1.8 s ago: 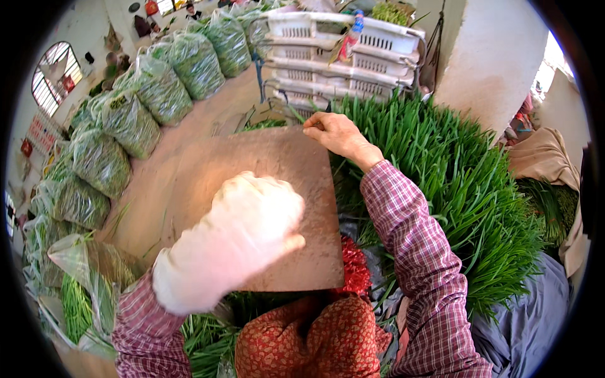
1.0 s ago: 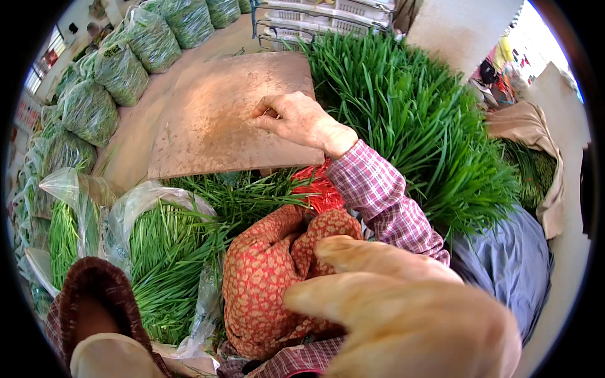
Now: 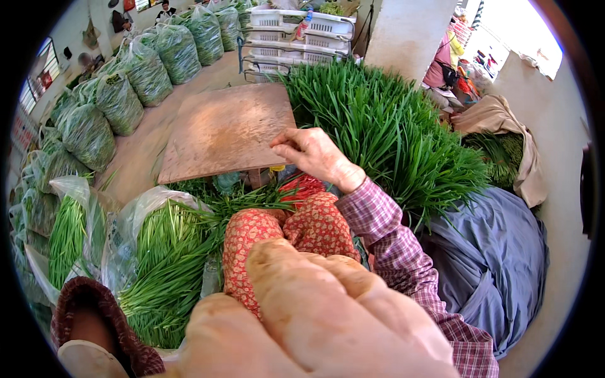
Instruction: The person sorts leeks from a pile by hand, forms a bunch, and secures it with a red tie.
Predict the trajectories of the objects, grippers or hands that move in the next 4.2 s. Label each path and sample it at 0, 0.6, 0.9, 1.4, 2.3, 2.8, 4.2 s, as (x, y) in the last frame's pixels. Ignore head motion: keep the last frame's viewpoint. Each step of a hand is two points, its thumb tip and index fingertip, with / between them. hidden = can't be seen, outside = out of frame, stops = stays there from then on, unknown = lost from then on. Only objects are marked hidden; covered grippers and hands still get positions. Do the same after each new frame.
leek bunch with red tie: (331, 9) (331, 9) (331, 9) (331, 9) (331, 9) (331, 9) outside
left hand: (288, 330)/(259, 288) (291, 117)/(284, 94) (234, 114)/(232, 113) (230, 112)/(231, 116) (250, 140)/(250, 143) (190, 206)/(196, 207) (317, 2)/(343, 15)
right hand: (278, 148)/(277, 143) (265, 127)/(258, 125) (276, 136)/(273, 131) (254, 162)/(251, 147) (269, 143)/(271, 142) (335, 15)/(348, 5) outside

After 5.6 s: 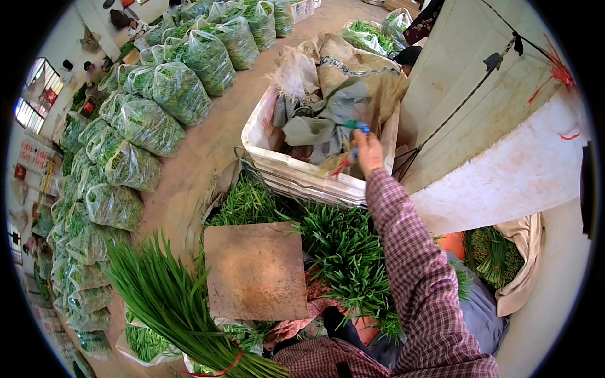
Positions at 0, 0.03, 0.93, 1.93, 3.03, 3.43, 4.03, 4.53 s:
leek bunch with red tie: (184, 321) (186, 317) hidden hidden (196, 305) (194, 302) (206, 290) (225, 241)
blue and green wrapped hook: (361, 130) (374, 130) (399, 141) (401, 154) (395, 150) (387, 126) (363, 161) (381, 164)
metal wire crate handle: (293, 184) (293, 184) (293, 184) (304, 186) (315, 137) (313, 135) (314, 138) (310, 140)
right hand: (359, 131)/(357, 140) (369, 128)/(364, 137) (400, 147)/(406, 140) (380, 193)/(375, 195) (400, 164)/(405, 166) (388, 136)/(391, 134) (380, 158)/(373, 152) (396, 176)/(392, 162)

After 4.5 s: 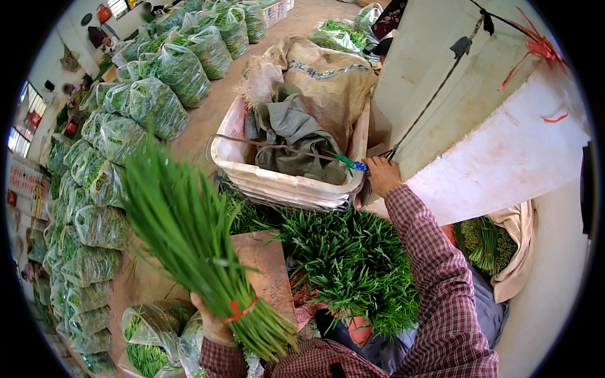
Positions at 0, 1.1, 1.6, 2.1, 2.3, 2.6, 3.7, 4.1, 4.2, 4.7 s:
leek bunch with red tie: (203, 255) (341, 159) (320, 78) (239, 136) (242, 133) (236, 139) (223, 164) stops
left hand: (197, 290)/(219, 270) (348, 163)/(331, 152) (285, 77)/(282, 68) (195, 343)/(202, 338) outside outside (214, 367)/(218, 361) (257, 360)/(258, 356) (261, 355)/(262, 351) (276, 329)/(275, 323)
right hand: (374, 175)/(368, 162) (331, 200)/(350, 182) (312, 121)/(322, 107) (241, 154)/(260, 145) (228, 160)/(250, 152) (224, 169)/(251, 159) (317, 330)/(318, 329) (320, 322)/(321, 320) (319, 314)/(319, 314) (304, 298)/(302, 294)

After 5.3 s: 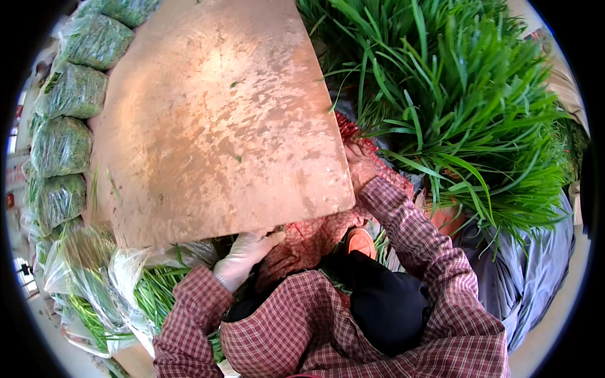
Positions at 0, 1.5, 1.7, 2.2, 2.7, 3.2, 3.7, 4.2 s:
red floral cloth: (317, 236) outside (344, 347) (331, 311) (324, 306) stops
red tie strip: hidden hidden hidden hidden hidden hidden (314, 326) (218, 163)
left hand: (280, 233)/(280, 226) (252, 351)/(252, 331) (265, 299)/(266, 281) (295, 216)/(301, 187) (209, 222)/(206, 204) (278, 242)/(271, 221) outside outside
right hand: (337, 171)/(337, 165) (402, 233)/(401, 217) (367, 205)/(364, 190) (345, 244)/(344, 233) (344, 193)/(350, 190) (406, 200)/(413, 198) (258, 230)/(255, 219) (183, 73)/(179, 72)

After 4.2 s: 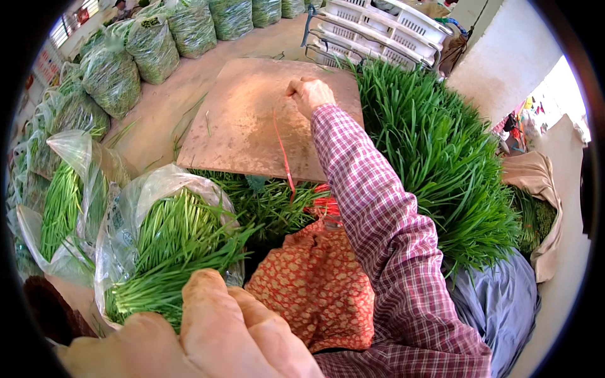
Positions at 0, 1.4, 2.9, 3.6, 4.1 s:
red tie strip: (283, 153) (280, 136) stops
handful of loose leeks: hidden (159, 280) (140, 304) (146, 285) (146, 304)
left hand: (231, 371)/(218, 342) (207, 339)/(192, 325) (151, 304)/(134, 286) (149, 296)/(150, 295) (146, 310)/(145, 305)
right hand: (292, 96)/(288, 94) (206, 247)/(204, 242) (156, 318)/(124, 276) (147, 299)/(135, 272) (152, 316)/(142, 293)

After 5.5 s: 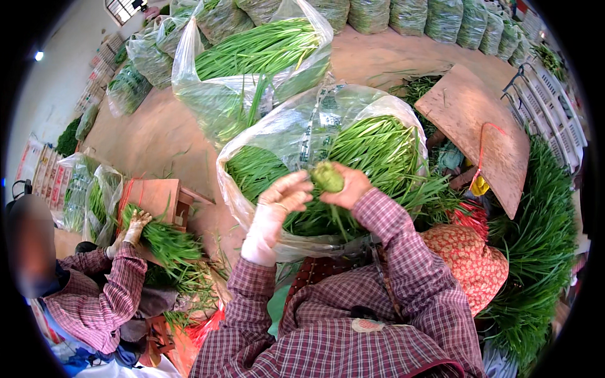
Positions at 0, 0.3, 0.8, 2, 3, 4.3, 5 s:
handful of loose leeks: (329, 184) (380, 175) (389, 170) (396, 200) (372, 218) (371, 186) (370, 185)
left hand: (300, 195)/(299, 177) (291, 200)/(290, 186) (400, 218)/(375, 166) (316, 262)/(342, 114) (344, 262)/(385, 227) (366, 228)/(369, 205) (356, 228)/(364, 197)
right hand: (317, 199)/(321, 167) (367, 172)/(366, 144) (375, 177)/(374, 147) (477, 122)/(480, 87) (439, 106)/(403, 90) (484, 118)/(449, 106) (439, 162)/(449, 150)

